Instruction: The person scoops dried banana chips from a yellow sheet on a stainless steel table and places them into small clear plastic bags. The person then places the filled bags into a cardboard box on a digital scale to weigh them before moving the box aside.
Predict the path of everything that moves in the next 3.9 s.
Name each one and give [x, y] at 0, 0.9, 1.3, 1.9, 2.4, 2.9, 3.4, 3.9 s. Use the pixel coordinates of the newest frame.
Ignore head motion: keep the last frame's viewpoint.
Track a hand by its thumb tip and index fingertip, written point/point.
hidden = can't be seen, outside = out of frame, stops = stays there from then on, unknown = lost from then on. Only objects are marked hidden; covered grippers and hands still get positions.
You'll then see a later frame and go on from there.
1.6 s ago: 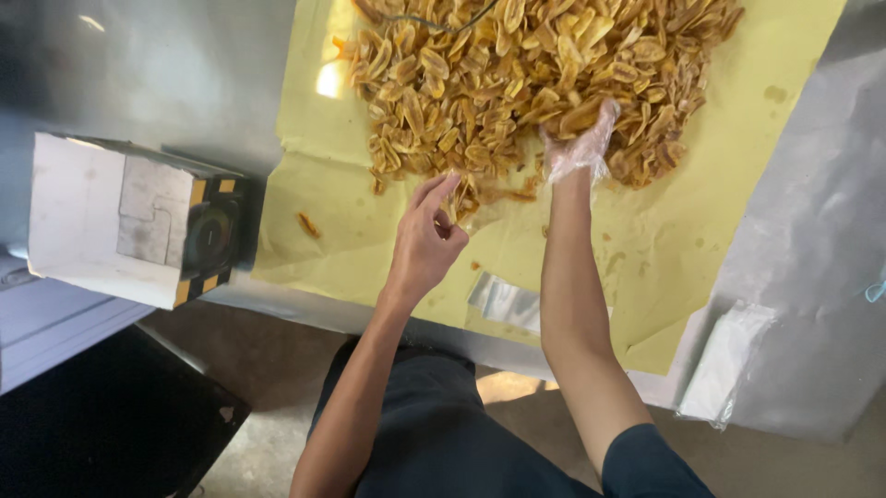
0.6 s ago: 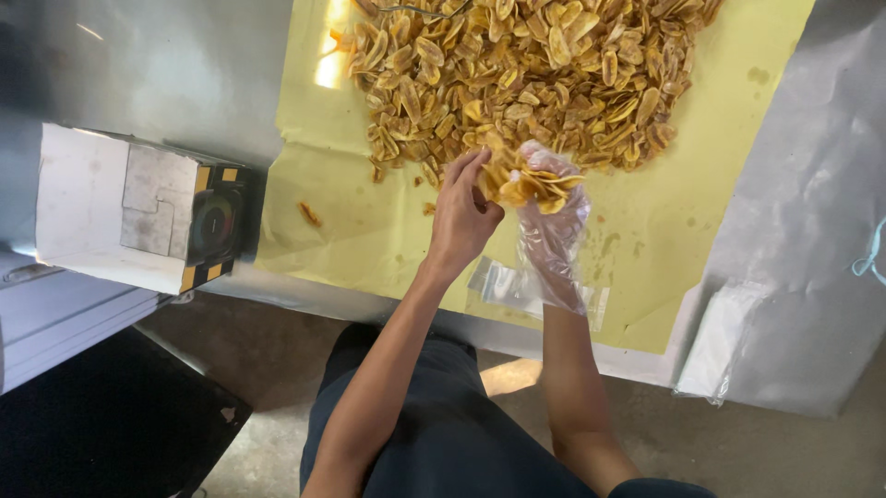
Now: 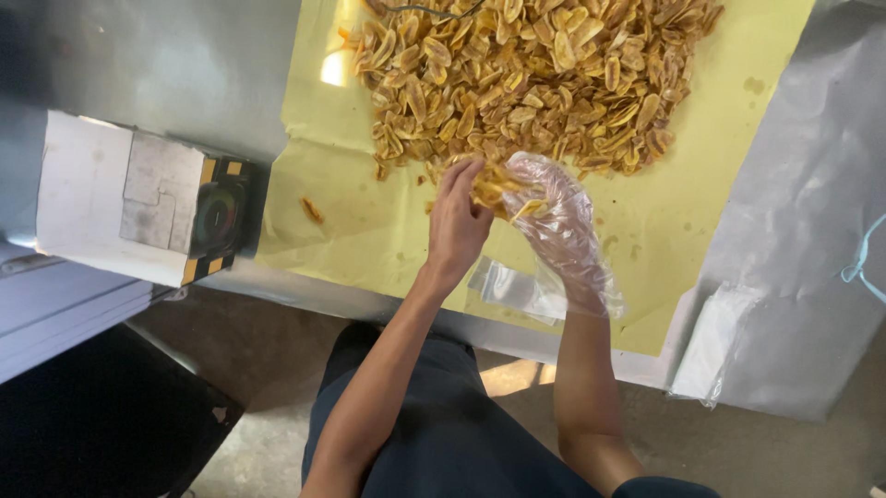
clear plastic bag of banana chips: [487, 191] [531, 213] [514, 222] [527, 199] [342, 187] [140, 189] [186, 203] [179, 197]
left hand: [479, 213]/[477, 164] [511, 234]/[521, 187] [485, 212]/[504, 176] [503, 228]/[496, 182] [333, 204]/[312, 198] [140, 198]/[113, 187] [143, 220]/[129, 206] [112, 220]/[66, 213]
right hand: [502, 201]/[513, 171] [561, 226]/[567, 216] [550, 218]/[557, 213] [573, 201]/[554, 196] [523, 215]/[517, 224] [452, 263]/[455, 264] [405, 261]/[410, 263] [300, 234]/[316, 235]

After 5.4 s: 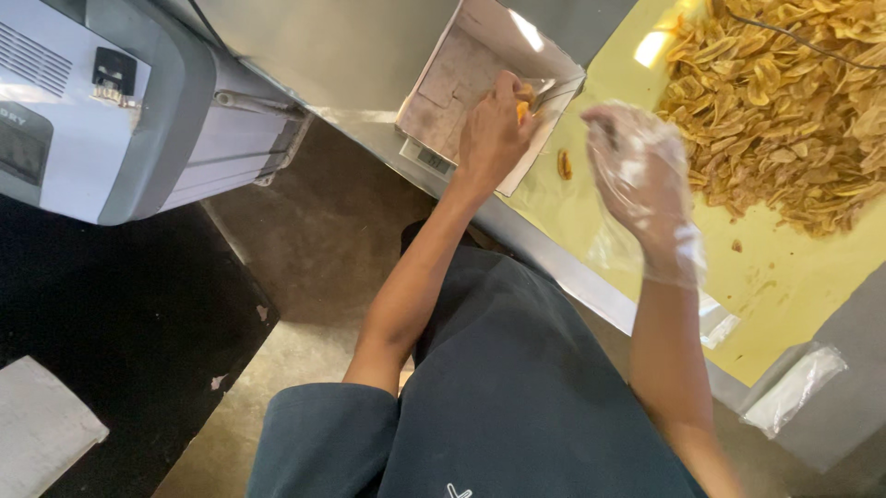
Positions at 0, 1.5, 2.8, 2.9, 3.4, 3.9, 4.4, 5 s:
clear plastic bag of banana chips: [527, 107] [504, 110] [481, 104] [482, 104] [494, 98] stops
single dark banana chip: [563, 165] [563, 165] [563, 165] [563, 165] [563, 165] [577, 146] [536, 91] hidden
left hand: [534, 111]/[517, 86] [487, 117]/[467, 94] [424, 85]/[418, 80] [410, 89]/[404, 82] [336, 149]/[333, 147] [368, 177]/[363, 173] [384, 251]/[383, 253] [407, 301]/[405, 306]
right hand: [593, 130]/[585, 124] [559, 102]/[568, 106] [521, 88]/[527, 82] [516, 88]/[527, 85] [635, 78]/[643, 85] [577, 144]/[591, 145] [617, 119]/[636, 89] [628, 156]/[632, 158]

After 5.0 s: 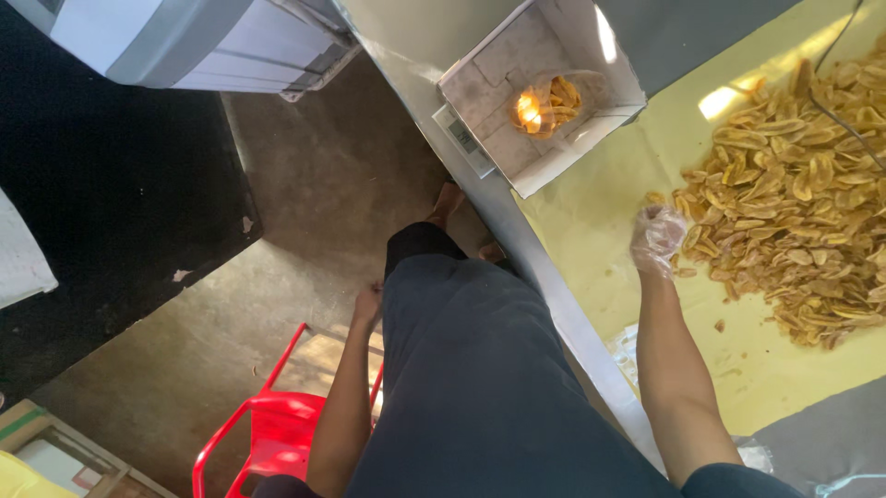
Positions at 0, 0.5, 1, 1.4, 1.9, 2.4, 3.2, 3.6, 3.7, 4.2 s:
small banana chip piece: [653, 201] [649, 129] hidden hidden hidden hidden hidden hidden hidden hidden
pinch of banana chips: hidden hidden hidden hidden [696, 235] [636, 150] [605, 96] [661, 178] [674, 205] [664, 226]
left hand: [390, 277]/[386, 281] [398, 255]/[399, 257] [395, 254]/[398, 259] [400, 258]/[398, 265] [401, 251]/[398, 252] [393, 242]/[394, 246] [370, 233]/[372, 241] [364, 208]/[366, 210] [366, 189]/[368, 190] [451, 156]/[447, 135]
right hand: [646, 205]/[648, 208] [646, 144]/[661, 136] [659, 219]/[681, 202] [655, 242]/[663, 243] [693, 234]/[699, 228] [655, 151]/[659, 139] [616, 103]/[629, 92] [673, 188]/[689, 177] [682, 218]/[703, 210] [664, 254]/[691, 249]

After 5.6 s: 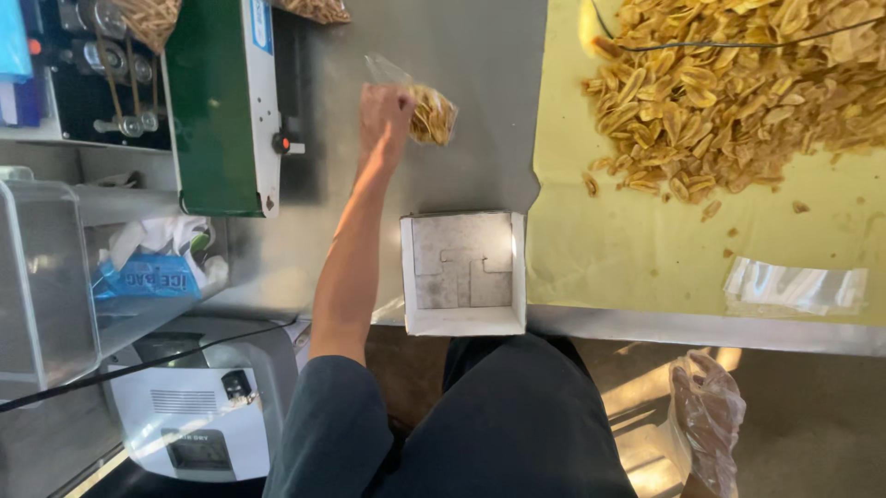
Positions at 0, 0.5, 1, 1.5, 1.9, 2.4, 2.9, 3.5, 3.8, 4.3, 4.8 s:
clear plastic bag of banana chips: [426, 113] [334, 85] [316, 76] stops
small stack of clear plastic bags: [793, 286] [793, 286] [793, 286] [793, 286] [835, 276] [853, 297] [822, 323] [819, 301] [834, 312] outside outside
single clear plastic bag: hidden hidden hidden hidden hidden hidden [726, 275] [733, 258] [736, 276] [820, 329] [858, 338]
left hand: [407, 100]/[405, 106] [346, 95]/[324, 63] [466, 190]/[467, 158] [695, 345]/[701, 322] [732, 330]/[737, 310] [715, 304]/[694, 281] [720, 277]/[704, 279] [728, 261]/[710, 269] [724, 267]/[711, 266] [785, 311]/[780, 295] [803, 324]/[798, 305]
right hand: [675, 366]/[695, 354] [667, 340]/[685, 327] [708, 312]/[724, 307] [731, 272]/[740, 270] [739, 282]/[763, 245] [734, 292]/[770, 254] [755, 301]/[759, 274] [768, 286]/[763, 278] [778, 284]/[795, 265] [821, 313]/[815, 318] [867, 332]/[851, 338]

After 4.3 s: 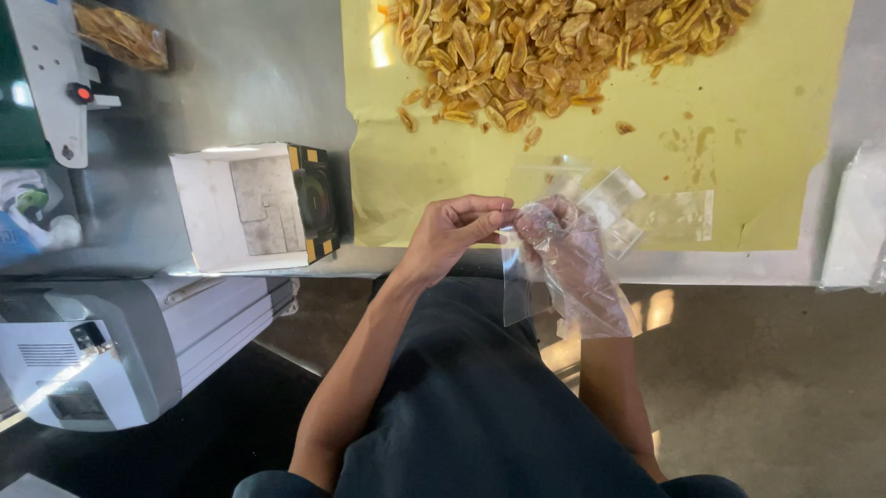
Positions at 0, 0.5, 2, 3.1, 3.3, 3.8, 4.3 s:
single clear plastic bag: [533, 232] [549, 234] [565, 220] [557, 237] [565, 234] [510, 173] [513, 187]
left hand: [497, 216]/[509, 205] [505, 225]/[517, 211] [522, 223]/[534, 225] [527, 243]/[526, 237] [538, 251]/[536, 239] [511, 232]/[492, 204] [505, 226]/[488, 195]
right hand: [522, 213]/[526, 221] [533, 222]/[536, 233] [557, 201]/[559, 207] [549, 223]/[558, 230] [559, 216]/[567, 223] [532, 220]/[576, 178] [508, 266]/[509, 248]

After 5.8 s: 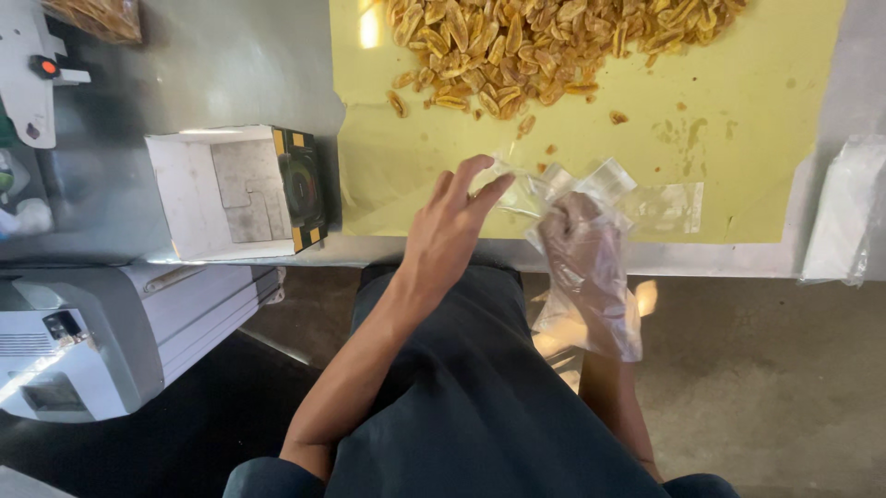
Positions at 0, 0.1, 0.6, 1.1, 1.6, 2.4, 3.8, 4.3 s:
single clear plastic bag: [515, 187] [512, 186] [515, 190] [515, 167] [536, 112] [458, 166] [445, 55] [448, 51]
handful of banana chips: hidden hidden hidden hidden hidden hidden [533, 41] [481, 51]
left hand: [478, 211]/[504, 184] [483, 215]/[508, 180] [479, 213]/[496, 176] [487, 215]/[496, 149] [513, 235]/[548, 184] [444, 202]/[451, 153] [466, 120]/[455, 51] [472, 105]/[456, 34]
right hand: [552, 217]/[556, 222] [543, 214]/[550, 220] [512, 208]/[557, 185] [508, 225]/[511, 193] [540, 162]/[548, 129] [469, 187]/[470, 178] [570, 7]/[560, 0] [473, 68]/[486, 31]

